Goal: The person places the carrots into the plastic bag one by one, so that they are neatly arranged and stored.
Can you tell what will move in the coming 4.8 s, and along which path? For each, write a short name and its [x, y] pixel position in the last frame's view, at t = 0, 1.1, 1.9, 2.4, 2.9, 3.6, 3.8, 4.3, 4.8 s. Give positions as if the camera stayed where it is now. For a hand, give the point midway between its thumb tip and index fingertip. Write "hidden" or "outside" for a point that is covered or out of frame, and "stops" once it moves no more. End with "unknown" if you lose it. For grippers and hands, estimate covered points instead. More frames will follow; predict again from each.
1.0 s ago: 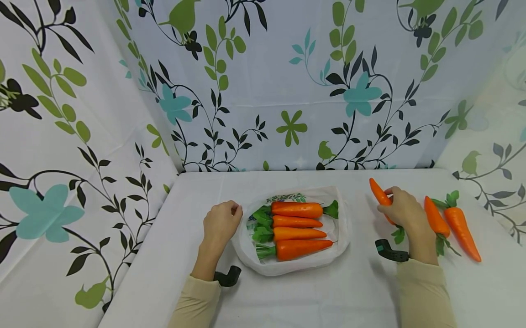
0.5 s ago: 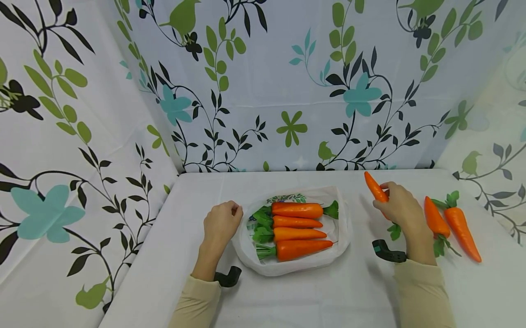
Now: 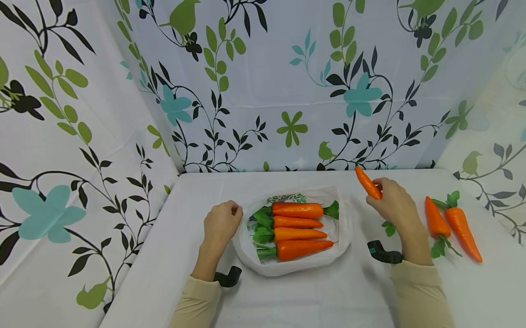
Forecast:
orange carrot with green leaves: [374, 190] [359, 186] [342, 186] [327, 189] [313, 194] [294, 203] [288, 206] [283, 215] [286, 217]
right hand: [366, 191] [352, 186] [337, 187] [322, 190] [310, 196] [292, 205] [288, 208] [280, 215] [284, 218]

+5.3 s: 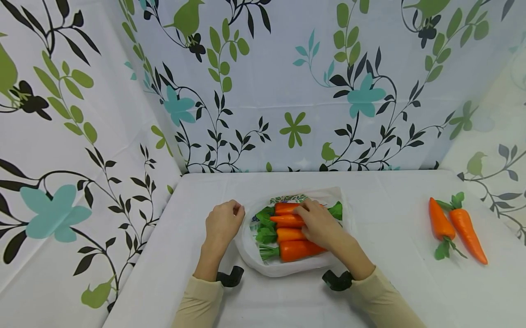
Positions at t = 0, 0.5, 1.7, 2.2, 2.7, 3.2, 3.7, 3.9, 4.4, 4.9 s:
orange carrot with green leaves: [296, 220] [300, 221] [303, 222] stops
right hand: [294, 219] [299, 219] [306, 222] [307, 220] [308, 211] [315, 201] [329, 193] [336, 190] [354, 185] [374, 181]

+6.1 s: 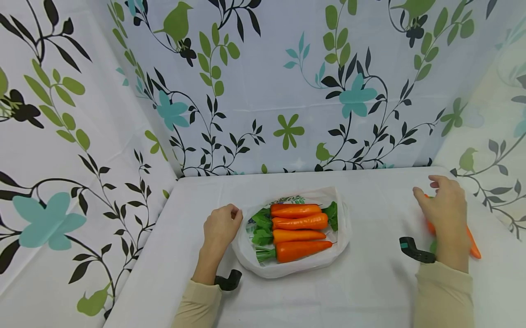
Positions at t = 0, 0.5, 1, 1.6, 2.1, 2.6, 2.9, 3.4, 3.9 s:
orange carrot with green leaves: [431, 224] [431, 224] [431, 224] [430, 211] [431, 211] [430, 211] stops
right hand: [419, 182] [427, 190] [430, 198] [427, 206] [427, 212] [427, 213] [426, 214] [425, 212] [422, 210]

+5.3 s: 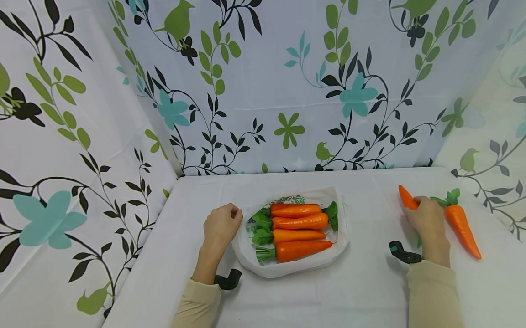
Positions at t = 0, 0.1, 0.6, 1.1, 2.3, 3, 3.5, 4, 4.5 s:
orange carrot with green leaves: [413, 204] [411, 203] [404, 201] [399, 200] [385, 194] [377, 189] [369, 187] [364, 186] [358, 186]
right hand: [405, 204] [403, 204] [396, 201] [390, 200] [377, 194] [368, 189] [361, 187] [355, 186] [350, 186]

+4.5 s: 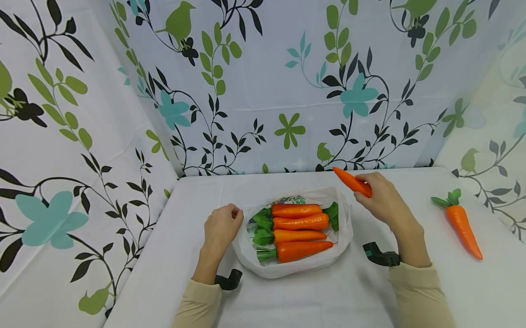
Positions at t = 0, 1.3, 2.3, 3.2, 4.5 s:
orange carrot with green leaves: [358, 186] [345, 190] [332, 194] [307, 205] [292, 225]
right hand: [351, 186] [340, 191] [328, 195] [304, 208] [289, 225]

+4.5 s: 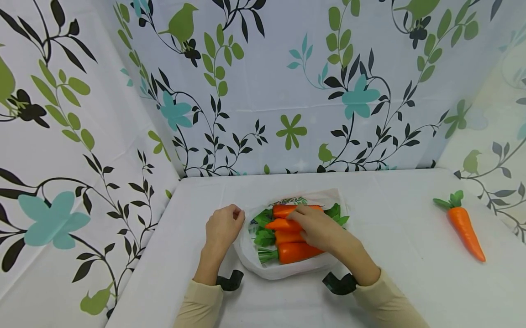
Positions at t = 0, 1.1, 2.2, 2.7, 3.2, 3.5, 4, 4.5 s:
orange carrot with green leaves: [294, 226] [302, 235] stops
right hand: [291, 226] [303, 234] [304, 234] [309, 221] [320, 211] [325, 207] [330, 204] [330, 204]

